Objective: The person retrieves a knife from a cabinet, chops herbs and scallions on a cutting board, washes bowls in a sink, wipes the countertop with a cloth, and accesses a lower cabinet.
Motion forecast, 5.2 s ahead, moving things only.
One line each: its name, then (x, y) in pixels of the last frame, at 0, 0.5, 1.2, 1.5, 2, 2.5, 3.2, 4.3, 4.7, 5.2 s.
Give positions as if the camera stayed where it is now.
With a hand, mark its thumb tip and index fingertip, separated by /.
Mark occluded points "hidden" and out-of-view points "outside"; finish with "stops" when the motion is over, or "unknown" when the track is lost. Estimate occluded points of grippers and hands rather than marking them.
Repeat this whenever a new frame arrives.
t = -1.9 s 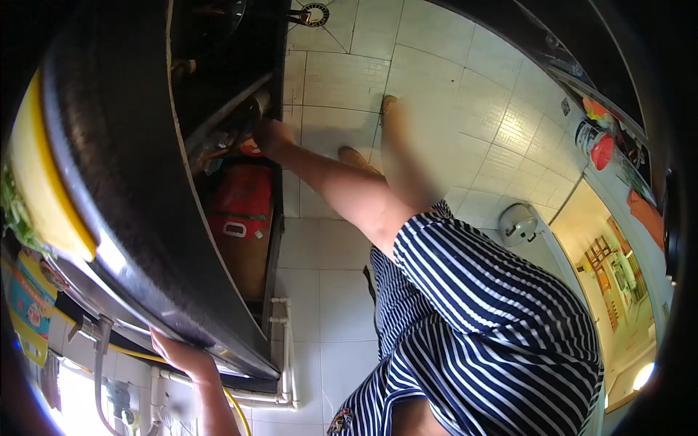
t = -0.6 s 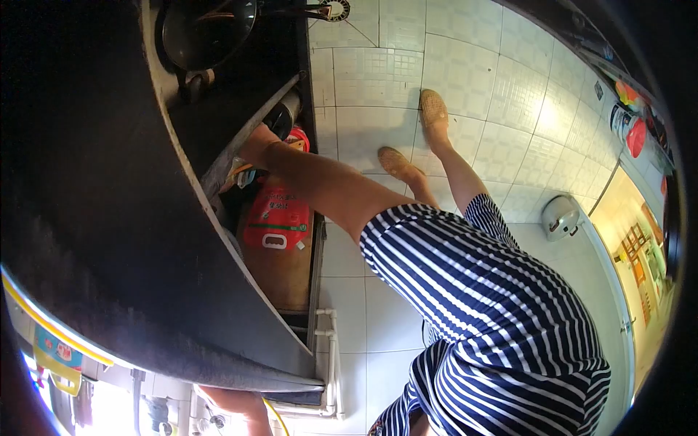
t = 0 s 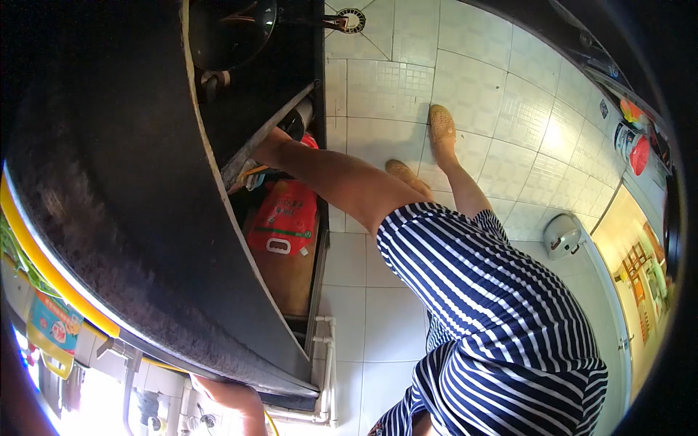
cleaver with red wooden handle: hidden hidden (232, 182) (258, 225) outside hidden hidden hidden hidden hidden
bunch of green herbs: (15, 249) (15, 249) (15, 249) (15, 249) (15, 249) (15, 249) (15, 249) (50, 133) (49, 152) (54, 129)
left hand: (203, 367)/(191, 349) (202, 371)/(197, 349) (200, 366)/(193, 347) (203, 351)/(189, 339) (196, 311)/(214, 300) (189, 325)/(197, 316) (50, 362)/(46, 345) unknown
right hand: (255, 146)/(247, 141) (264, 152)/(254, 149) (261, 189)/(240, 185) (296, 253)/(271, 258) (410, 407)/(397, 428) unknown

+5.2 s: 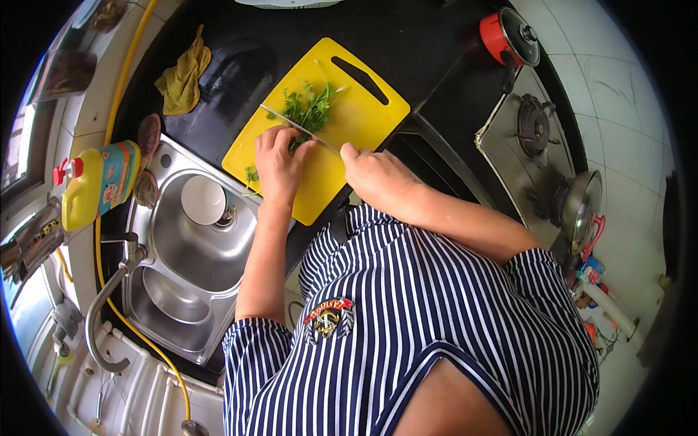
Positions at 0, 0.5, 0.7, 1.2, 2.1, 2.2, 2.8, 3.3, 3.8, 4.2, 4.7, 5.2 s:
cleaver with red wooden handle: (308, 132) (306, 133) (357, 99) (405, 54) (400, 64) (400, 64) (400, 64) (400, 64) (400, 64) (408, 65) (406, 78) (349, 146)
bunch of green herbs: (299, 120) (299, 118) (300, 119) (299, 121) (283, 141) (283, 138) (302, 132) (305, 144) (302, 131) (307, 133) (313, 134) (316, 133)
left hand: (303, 144)/(295, 131) (298, 147)/(295, 140) (300, 150)/(295, 141) (293, 153)/(289, 146) (289, 156)/(283, 147) (287, 153)/(280, 145) (293, 151)/(283, 146) (295, 147)/(282, 143) (304, 139)/(297, 136) (307, 141)/(305, 137) (310, 144)/(306, 139) (310, 141)/(308, 125)
right hand: (355, 168)/(355, 157) (347, 165)/(350, 158) (388, 137)/(386, 118) (408, 84)/(412, 60) (294, 125)/(278, 123) (295, 126)/(291, 121) (314, 135)/(315, 101) (323, 134)/(325, 114) (313, 159)/(304, 147) (423, 115)/(423, 84) (428, 125)/(432, 108) (393, 178)/(391, 166)

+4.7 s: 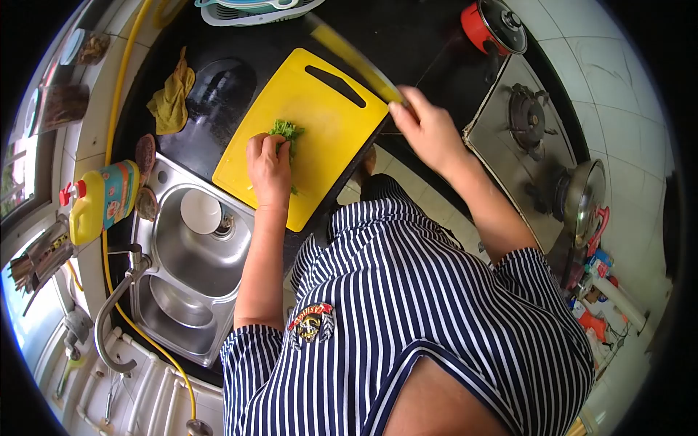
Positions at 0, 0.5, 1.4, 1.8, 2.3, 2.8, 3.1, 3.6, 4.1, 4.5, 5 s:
cleaver with red wooden handle: (362, 65) (311, 141) (315, 146) (311, 133) (313, 151) (314, 139) (315, 157) (319, 155) (310, 152) (311, 167) (311, 172)
left hand: (284, 144)/(280, 140) (285, 141)/(282, 127) (288, 142)/(286, 132) (289, 146)/(287, 144) (287, 145)/(284, 140) (288, 159)/(287, 147) (286, 153)/(284, 141) (284, 161)/(288, 151) (293, 168)/(290, 158) (285, 166)/(286, 159) (282, 166)/(281, 162)
right hand: (394, 110)/(397, 91) (363, 168)/(361, 156) (365, 166)/(368, 161) (351, 160)/(350, 151) (361, 172)/(363, 167) (356, 162)/(359, 159) (363, 177)/(363, 170) (360, 175)/(362, 170) (350, 174)/(351, 167) (359, 183)/(361, 178) (362, 185)/(364, 181)

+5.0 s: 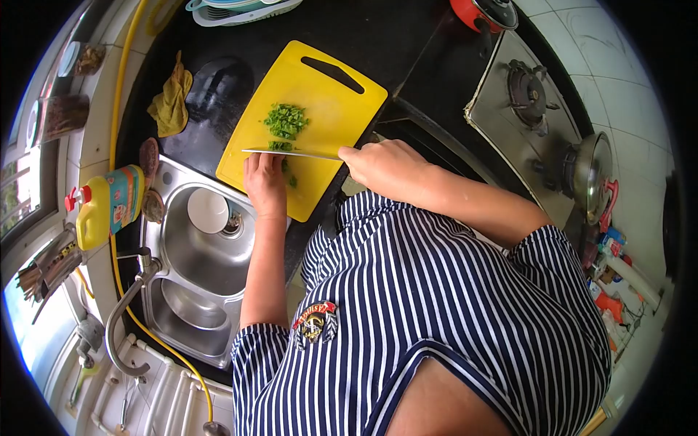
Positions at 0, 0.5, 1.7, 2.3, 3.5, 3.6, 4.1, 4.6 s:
cleaver with red wooden handle: (301, 154) (296, 147) (297, 143) (295, 150) (294, 163) (295, 166) (296, 165) (289, 166)
left hand: (277, 155)/(275, 152) (283, 166)/(280, 157) (282, 165)/(279, 157) (279, 169)/(278, 163) (277, 170)/(278, 165) (275, 170)/(276, 165) (278, 170)/(276, 165) (270, 178)/(268, 175)
right hand: (356, 164)/(358, 159) (348, 163)/(353, 158) (341, 159)/(340, 151) (344, 166)/(342, 158) (346, 175)/(344, 168) (344, 175)/(344, 171) (344, 178)/(344, 169) (334, 179)/(333, 169)

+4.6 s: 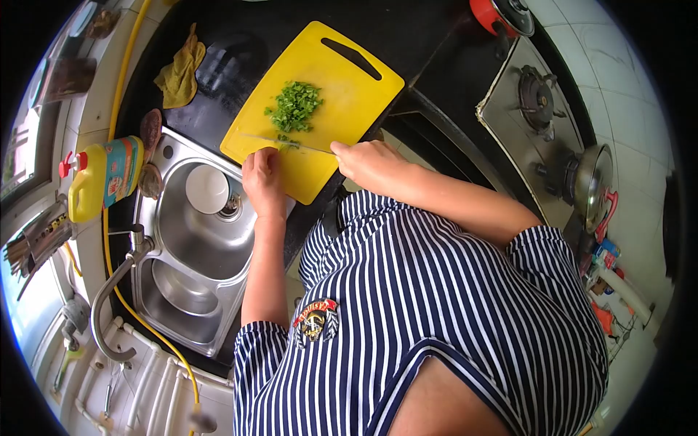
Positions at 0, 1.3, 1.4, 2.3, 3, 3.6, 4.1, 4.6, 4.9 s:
cleaver with red wooden handle: (297, 145) (331, 127) (334, 130) (349, 148) (342, 57) (335, 58) stops
left hand: (275, 157)/(273, 153) (328, 159)/(316, 130) (326, 152)/(311, 123) (328, 154)/(316, 122) (288, 144)/(289, 130) unknown
right hand: (343, 161)/(342, 151) (362, 145)/(360, 149) (365, 150)/(364, 156) (386, 169)/(378, 141) (374, 91)/(370, 67) outside outside outside outside

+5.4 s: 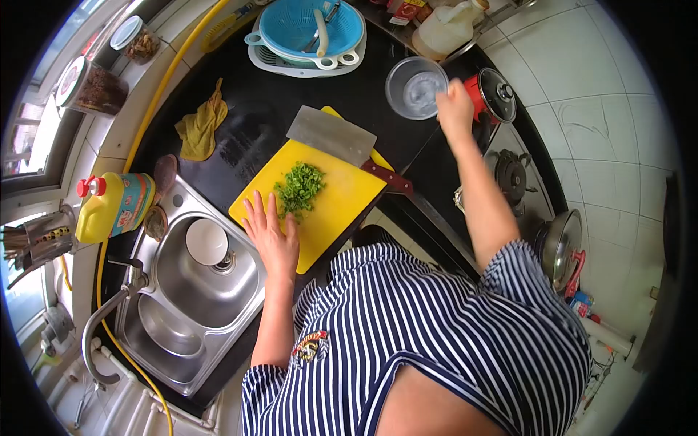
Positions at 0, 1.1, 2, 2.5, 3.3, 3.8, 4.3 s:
cleaver with red wooden handle: (341, 142) (341, 142) (335, 139) (358, 157) (334, 186) (317, 195) (354, 163)
bunch of green herbs: (300, 189) (300, 189) (300, 189) (300, 189) (310, 181) (304, 185) (346, 150)
clear plastic bowl: (417, 88) (177, 227) (389, 110) stops
left hand: (288, 219)/(271, 197) (311, 219)/(289, 194) (284, 215)/(263, 197) (288, 200)/(269, 182) (306, 177)/(299, 157) (298, 178)/(293, 160) (343, 138)/(338, 117)
right hand: (443, 91)/(449, 98) (171, 234)/(175, 231) (374, 183)/(371, 159) (380, 194)/(380, 194) (354, 215)/(353, 216) (330, 228)/(330, 226) (365, 207)/(368, 210)

